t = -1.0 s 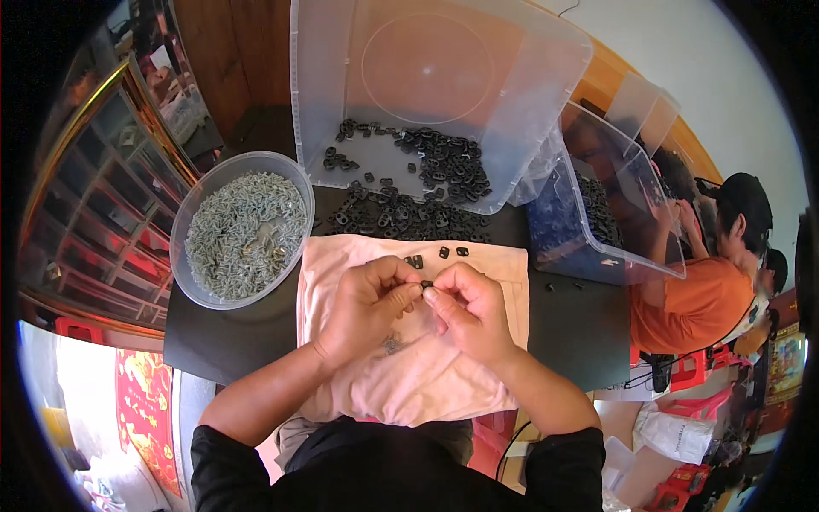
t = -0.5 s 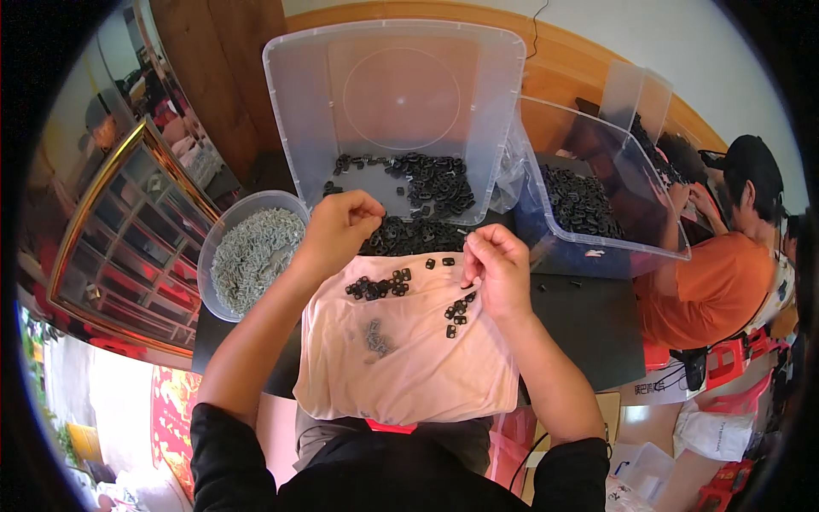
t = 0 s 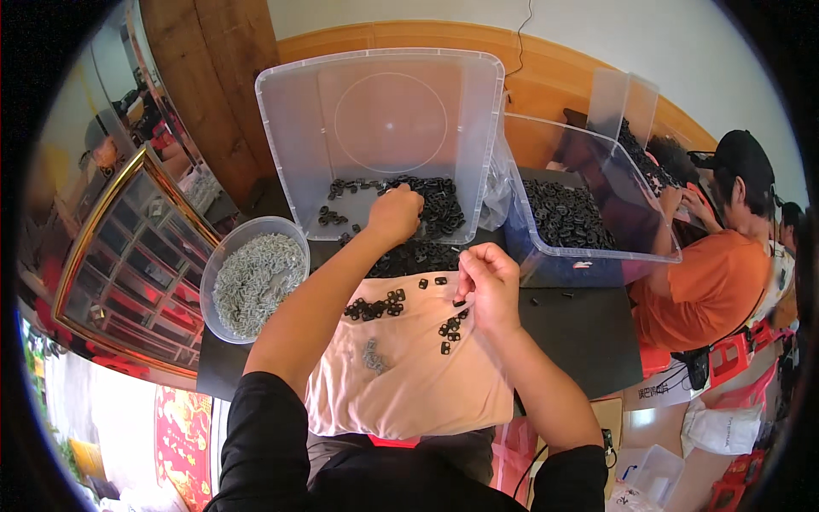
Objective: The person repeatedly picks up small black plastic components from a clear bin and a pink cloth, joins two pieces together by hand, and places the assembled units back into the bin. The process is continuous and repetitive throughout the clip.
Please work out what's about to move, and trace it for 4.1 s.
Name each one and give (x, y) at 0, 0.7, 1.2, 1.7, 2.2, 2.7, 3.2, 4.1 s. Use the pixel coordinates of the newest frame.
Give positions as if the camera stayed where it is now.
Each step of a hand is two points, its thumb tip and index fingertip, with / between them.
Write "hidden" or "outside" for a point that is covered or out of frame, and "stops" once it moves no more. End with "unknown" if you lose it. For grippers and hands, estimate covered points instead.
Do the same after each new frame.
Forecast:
black plastic buckle frame: hidden hidden hidden (407, 286) (412, 287) (415, 292) (419, 298) (422, 303)
small black plastic insert: hidden hidden (454, 253) (428, 289) (427, 291) (424, 295) (425, 301) (423, 303)
left hand: (415, 221)/(414, 211) (415, 219)/(412, 212) (425, 239)/(428, 234) (403, 290)/(409, 281) (409, 296)/(411, 282) (411, 301)/(415, 289) (411, 304)/(421, 291) (415, 307)/(424, 296)
right hand: (466, 254)/(465, 263) (460, 256)/(461, 264) (458, 259)/(458, 268) (430, 299)/(434, 301) (430, 299)/(437, 300) (425, 306)/(432, 295) (426, 313)/(420, 289) (428, 314)/(434, 306)

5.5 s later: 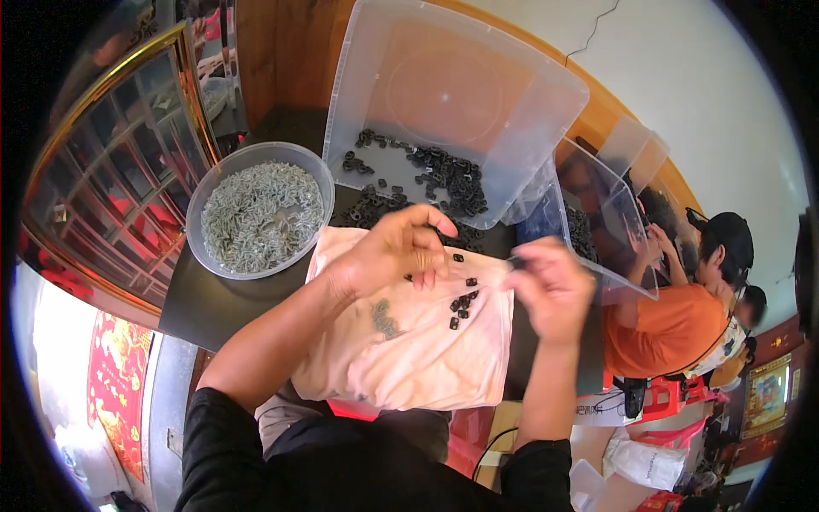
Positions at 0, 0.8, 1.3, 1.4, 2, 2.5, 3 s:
small black square plastic piece: (458, 257) (458, 257) (458, 257) (458, 257) (456, 272) (476, 257) (496, 243)
left hand: (449, 257)/(452, 234) (405, 219)/(409, 215) (407, 227)/(411, 222) (404, 226)/(408, 222) (399, 219)/(403, 217) (419, 186)/(417, 183) (432, 180)/(430, 171)
right hand: (527, 276)/(532, 254) (463, 252)/(463, 248) (471, 250)/(470, 247) (472, 253)/(471, 250) (440, 276)/(442, 270) (460, 256)/(461, 251) (473, 245)/(470, 234)

